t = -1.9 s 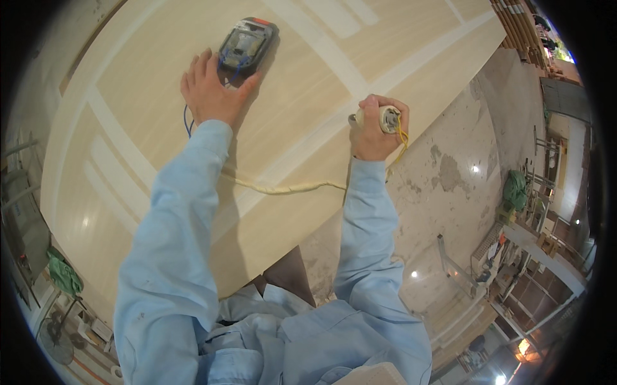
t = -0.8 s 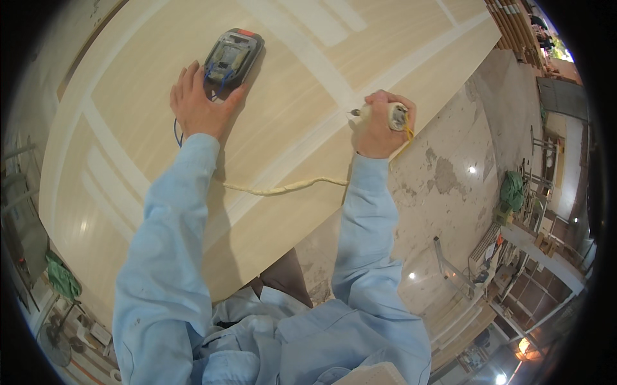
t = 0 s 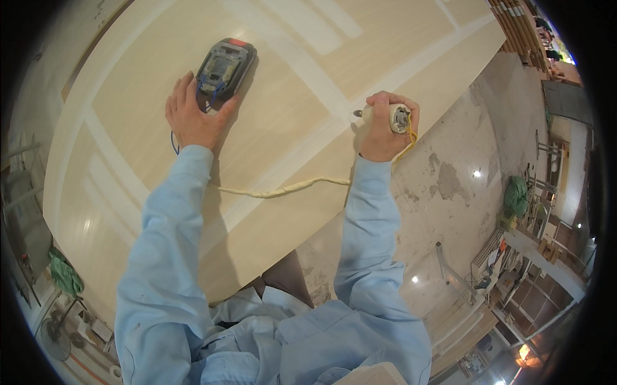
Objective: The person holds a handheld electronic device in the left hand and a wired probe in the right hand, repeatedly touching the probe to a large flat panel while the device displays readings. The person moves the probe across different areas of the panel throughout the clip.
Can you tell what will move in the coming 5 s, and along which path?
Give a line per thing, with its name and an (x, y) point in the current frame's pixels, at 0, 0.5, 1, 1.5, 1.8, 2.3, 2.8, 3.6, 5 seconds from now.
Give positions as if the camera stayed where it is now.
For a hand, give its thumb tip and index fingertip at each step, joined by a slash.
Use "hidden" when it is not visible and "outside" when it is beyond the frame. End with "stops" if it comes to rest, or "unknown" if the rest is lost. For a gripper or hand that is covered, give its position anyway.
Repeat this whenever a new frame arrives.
black battery pack with red button: (226, 70) (223, 74) (219, 76) (215, 77) (214, 76) (243, 49) (307, 19) (310, 20) (301, 23)
tape-wrapped wired probe tool: (390, 118) (364, 93) (385, 111) (393, 108) (392, 99) (420, 122) (404, 117) (401, 101) (414, 86)
left hand: (234, 97)/(196, 78) (231, 102)/(194, 77) (223, 104)/(190, 78) (224, 101)/(187, 81) (225, 102)/(187, 81) (247, 74)/(215, 52) (313, 44)/(279, 19) (316, 47)/(279, 22) (306, 49)/(269, 25)
right hand: (371, 93)/(383, 98) (347, 75)/(360, 76) (373, 89)/(384, 92) (380, 86)/(390, 89) (383, 77)/(392, 81) (408, 102)/(421, 106) (388, 99)/(401, 100) (390, 84)/(402, 85) (407, 69)/(417, 72)

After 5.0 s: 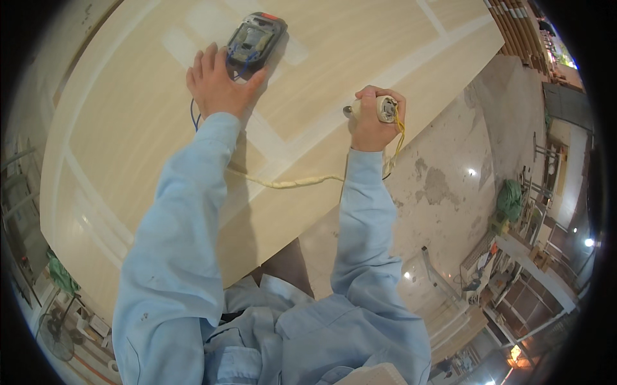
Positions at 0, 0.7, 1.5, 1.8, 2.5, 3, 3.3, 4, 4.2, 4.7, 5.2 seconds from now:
black battery pack with red button: (255, 41) (254, 43) (251, 44) (250, 46) (246, 48) (244, 48) (241, 50) (326, 5) stops
tape-wrapped wired probe tool: (377, 110) (386, 103) (399, 100) (399, 102) (404, 95) (416, 93) (416, 95) (422, 92) (411, 90) (414, 92) (431, 90)
left hand: (261, 70)/(221, 48) (260, 71)/(223, 50) (256, 73)/(219, 50) (257, 74)/(218, 53) (250, 76)/(213, 50) (251, 76)/(211, 53) (248, 76)/(209, 53) (332, 29)/(297, 4) stops
right hand: (369, 90)/(382, 91) (374, 82)/(388, 85) (389, 76)/(401, 81) (389, 80)/(401, 85) (395, 74)/(406, 78) (408, 71)/(418, 78) (409, 72)/(419, 79) (411, 75)/(422, 78) (399, 70)/(410, 72) (399, 73)/(412, 74) (422, 72)/(431, 76)

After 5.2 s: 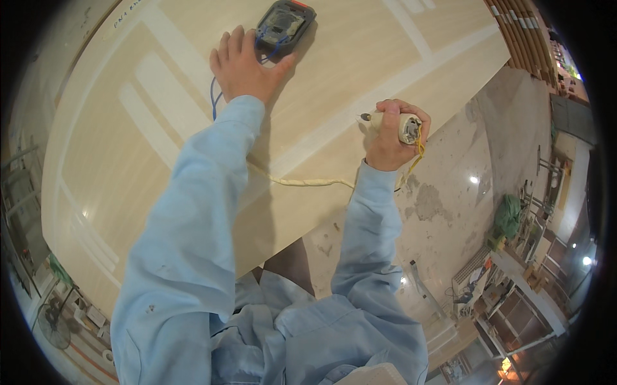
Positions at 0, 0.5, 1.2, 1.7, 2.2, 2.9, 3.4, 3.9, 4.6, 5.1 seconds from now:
black battery pack with red button: (284, 28) (282, 28) (279, 29) (278, 29) (277, 30) (274, 32) (272, 34) (268, 35) stops
tape-wrapped wired probe tool: (398, 127) (393, 110) (400, 104) (409, 110) (419, 106) (425, 104) (418, 89) (425, 96) (426, 90) (437, 87)
left hand: (290, 57)/(253, 31) (290, 57)/(247, 32) (285, 57)/(248, 32) (283, 56)/(243, 33) (283, 59)/(243, 35) (282, 61)/(242, 36) (275, 62)/(239, 38) (276, 63)/(236, 40) (268, 64)/(232, 37) (270, 64)/(233, 40)
right hand: (388, 104)/(401, 109) (382, 89)/(396, 92) (388, 80)/(402, 84) (399, 87)/(412, 92) (411, 84)/(422, 90) (417, 80)/(428, 88) (408, 67)/(420, 74) (416, 71)/(427, 79) (417, 67)/(428, 74) (430, 66)/(439, 74)

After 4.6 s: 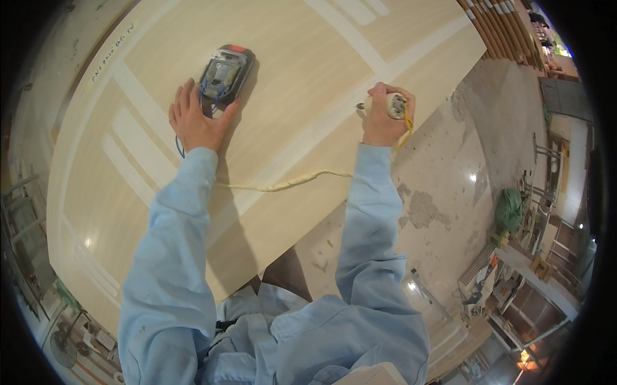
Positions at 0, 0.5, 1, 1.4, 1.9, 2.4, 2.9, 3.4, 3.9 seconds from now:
black battery pack with red button: (226, 75) (226, 75) (242, 57) (261, 31) (260, 31) stops
tape-wrapped wired probe tool: (389, 106) (400, 101) (426, 112) (401, 100) (392, 93) (396, 89) (415, 90) (403, 81) (414, 84)
left hand: (233, 103)/(197, 81) (235, 103)/(198, 84) (252, 81)/(214, 63) (273, 55)/(231, 40) (274, 54)/(231, 39) (273, 53)/(232, 39) (273, 55)/(230, 42) stops
right hand: (376, 83)/(389, 89) (389, 80)/(401, 86) (418, 89)/(428, 95) (387, 83)/(399, 85) (377, 75)/(390, 75) (383, 71)/(396, 73) (401, 71)/(412, 75) (392, 63)/(404, 66) (400, 63)/(411, 68)

